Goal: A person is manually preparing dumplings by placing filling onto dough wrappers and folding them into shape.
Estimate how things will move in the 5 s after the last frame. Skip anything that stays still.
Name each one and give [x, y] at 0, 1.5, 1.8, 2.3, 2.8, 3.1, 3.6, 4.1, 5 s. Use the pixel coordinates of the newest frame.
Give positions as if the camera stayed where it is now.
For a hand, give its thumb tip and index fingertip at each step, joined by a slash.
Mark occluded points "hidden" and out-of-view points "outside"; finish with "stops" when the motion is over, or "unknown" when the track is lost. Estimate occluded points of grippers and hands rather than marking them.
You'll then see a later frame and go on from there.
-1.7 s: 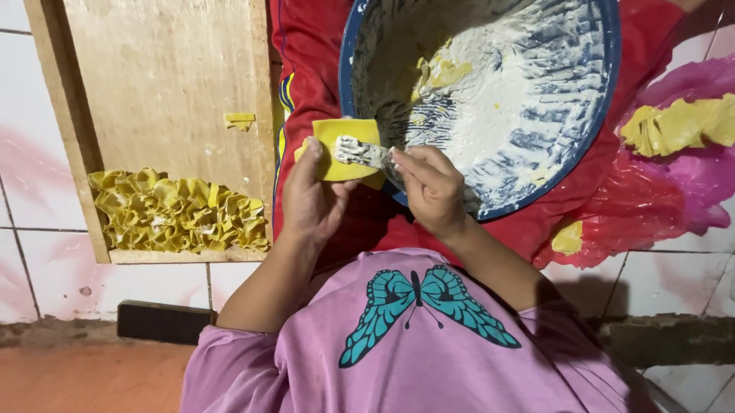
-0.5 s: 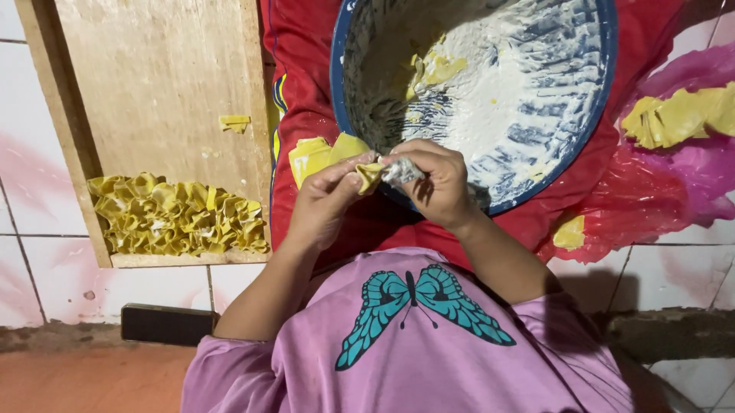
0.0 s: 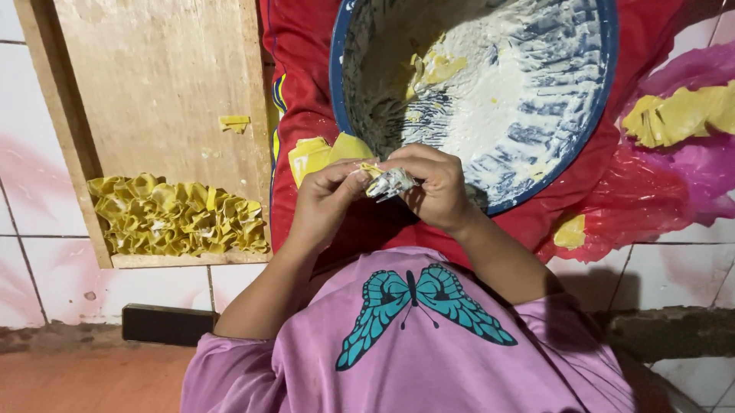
metal fork: [397, 182] [411, 162] [408, 164] [416, 152] [406, 167] [408, 172] [414, 167] [413, 170] [408, 171]
yellow dumpling wrapper: [371, 174] [370, 180] [370, 180] [375, 179] [367, 159] [371, 166] [373, 167] [377, 173] [382, 176]
left hand: [369, 173]/[373, 170] [360, 175]/[370, 156] [359, 176]/[369, 157] [357, 170]/[367, 158] [349, 160]/[351, 145] [359, 167]/[353, 153] [358, 170]/[354, 161] [374, 180]/[369, 171] [376, 177]/[372, 173]
right hand: [379, 174]/[377, 167] [384, 175]/[382, 175] [383, 177]/[381, 175] [387, 167]/[387, 176] [380, 190]/[391, 157] [400, 173]/[390, 168] [399, 173]/[395, 171] [386, 179]/[391, 180] [391, 174]/[390, 180]

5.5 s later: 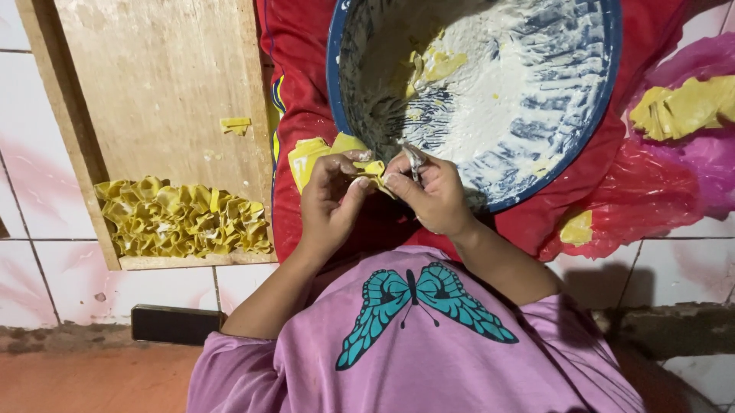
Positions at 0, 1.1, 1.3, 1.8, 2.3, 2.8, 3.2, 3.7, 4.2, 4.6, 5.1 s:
metal fork: [412, 164] [410, 158] [423, 152] [422, 149] [435, 138] [368, 225] [370, 203] [347, 178] [356, 214] [382, 180] [412, 153]
yellow dumpling wrapper: [373, 174] [370, 171] [370, 169] [376, 170] [379, 160] [348, 172] [304, 156] [322, 150] [338, 161] [354, 167] [352, 170]
left hand: [363, 177]/[352, 172] [366, 180]/[360, 181] [358, 176]/[355, 177] [350, 174]/[346, 177] [351, 167]/[342, 170] [338, 157]/[322, 152] [279, 145]/[278, 137] [298, 158]/[316, 121] [315, 159]/[319, 121] [334, 174]/[343, 135] [351, 179]/[340, 136]
right hand: [388, 175]/[386, 177] [373, 191]/[388, 172] [387, 167]/[404, 171] [390, 158]/[389, 156] [409, 150]/[405, 149] [358, 216]/[348, 208] [357, 208]/[355, 203] [347, 166]/[338, 155] [363, 189]/[350, 187] [385, 166]/[376, 162] [374, 169]/[383, 147]

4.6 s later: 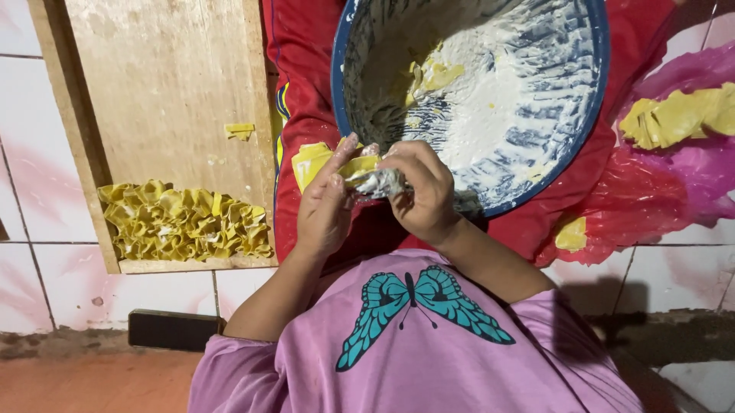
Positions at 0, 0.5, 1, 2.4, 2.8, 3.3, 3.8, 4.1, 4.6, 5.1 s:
metal fork: [386, 182] [414, 157] [403, 157] [400, 203] [408, 199] [433, 188] [387, 197] [419, 172] [420, 166] [451, 132]
yellow dumpling wrapper: [358, 170] [356, 173] [359, 173] [373, 200] [371, 202] [385, 204] [377, 210] [280, 195] [246, 191] hidden
left hand: [339, 177]/[348, 140] [355, 182]/[345, 141] [358, 184]/[349, 143] [370, 194]/[370, 178] [369, 198]/[369, 185] [376, 204]/[375, 190] [376, 210]/[377, 186] [289, 194]/[280, 188] [250, 194]/[240, 196] [305, 190]/[306, 184]
right hand: [389, 169]/[380, 164] [378, 172]/[386, 152] [375, 170]/[384, 166] [379, 196]/[378, 193] [394, 194]/[389, 184] [406, 195]/[405, 197] [395, 206]/[388, 211] [419, 175]/[417, 166] [412, 167]/[415, 167] [460, 147]/[454, 138]

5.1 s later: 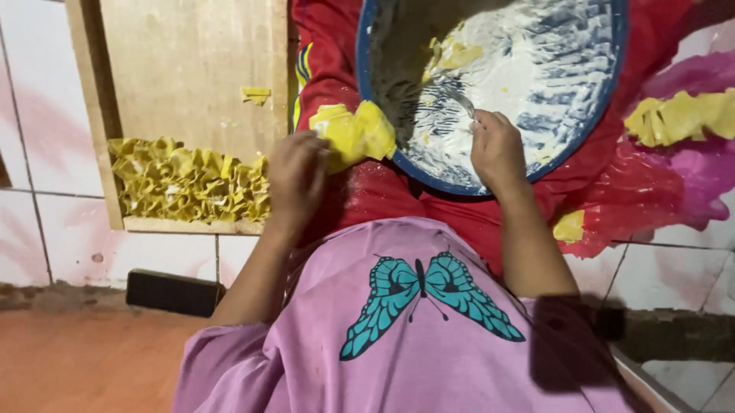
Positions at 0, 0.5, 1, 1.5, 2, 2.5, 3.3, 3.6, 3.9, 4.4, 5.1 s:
metal fork: [470, 109] [499, 116] [467, 118] [419, 144] [425, 140] [442, 133] [456, 134] [449, 129] [428, 132] [468, 124] [516, 132]
yellow dumpling wrapper: [374, 130] [380, 117] [361, 123] [377, 127] [407, 148] [420, 142] [417, 146] [423, 148] [428, 144] [266, 133] [265, 148]
left hand: [326, 152]/[327, 145] [392, 139]/[392, 139] [341, 109]/[339, 114] [349, 112]/[365, 112] [396, 116]/[406, 133] [398, 141]/[412, 124] [407, 143]/[408, 131] [414, 148]/[414, 135] [420, 154]/[425, 136] [263, 138]/[263, 134] [357, 150]/[357, 146]
right hand: [478, 124]/[473, 115] [516, 125]/[516, 130] [475, 133]/[463, 124] [436, 154]/[430, 145] [426, 142]/[433, 135] [432, 139]/[438, 136] [440, 145]/[436, 139] [423, 156]/[430, 140] [429, 145]/[425, 139] [449, 143]/[448, 136] [522, 139]/[522, 141]

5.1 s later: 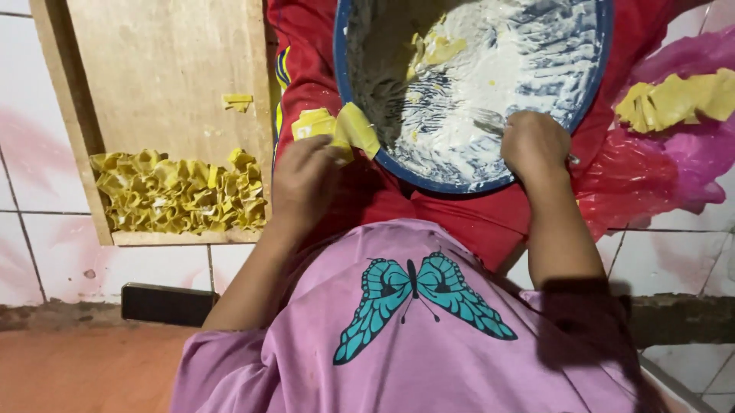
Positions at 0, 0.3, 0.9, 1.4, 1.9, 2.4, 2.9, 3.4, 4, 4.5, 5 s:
metal fork: [503, 128] [485, 129] [456, 115] [400, 137] [390, 150] [413, 135] [399, 162] [420, 142] [389, 139] [419, 135] [454, 125]
yellow dumpling wrapper: [358, 128] [350, 112] [346, 115] [358, 124] [384, 135] [382, 151] [379, 148] [382, 157] [397, 156] [285, 142] [229, 161]
left hand: [340, 158]/[339, 154] [375, 140]/[372, 136] [316, 98]/[323, 107] [330, 116]/[342, 112] [366, 120]/[380, 145] [360, 140]/[377, 120] [380, 153]/[377, 143] [374, 154]/[376, 142] [389, 164]/[394, 146] [285, 144]/[281, 135] [231, 167]/[219, 169]
right hand: [509, 135]/[510, 137] [498, 136]/[502, 135] [463, 126]/[454, 118] [422, 145]/[416, 136] [396, 141]/[393, 141] [396, 142]/[399, 137] [385, 161]/[386, 150] [409, 147]/[405, 145] [397, 156]/[399, 156] [399, 152]/[403, 142] [444, 137]/[443, 131]

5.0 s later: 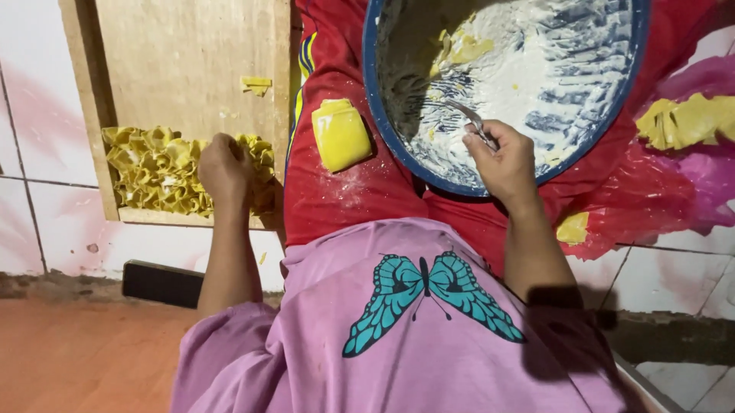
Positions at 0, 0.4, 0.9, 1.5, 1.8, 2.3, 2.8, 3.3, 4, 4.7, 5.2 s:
metal fork: [479, 126] [513, 125] [492, 136] [479, 109] [445, 124] [415, 136] [426, 153] [423, 158] [419, 167] [449, 129] [435, 145]
yellow dumpling wrapper: [341, 137] [341, 137] [341, 137] [345, 126] [331, 116] [369, 129] [394, 133] [396, 141] [398, 151] [409, 156] [413, 150]
left hand: [245, 151]/[233, 152] [352, 157]/[350, 153] [359, 160]/[360, 157] [333, 135]/[334, 137] [298, 107]/[303, 104] [348, 113]/[361, 111] [370, 120]/[387, 121] [389, 133]/[417, 131] [399, 158]/[402, 140] [404, 160]/[402, 141] [404, 161]/[414, 140]
right hand: [468, 138]/[467, 132] [529, 137]/[528, 140] [507, 138]/[507, 143] [490, 111]/[485, 115] [456, 138]/[447, 130] [435, 144]/[430, 133] [424, 144]/[423, 135] [411, 152]/[410, 148] [402, 157]/[403, 152] [433, 140]/[425, 133] [416, 151]/[420, 139]

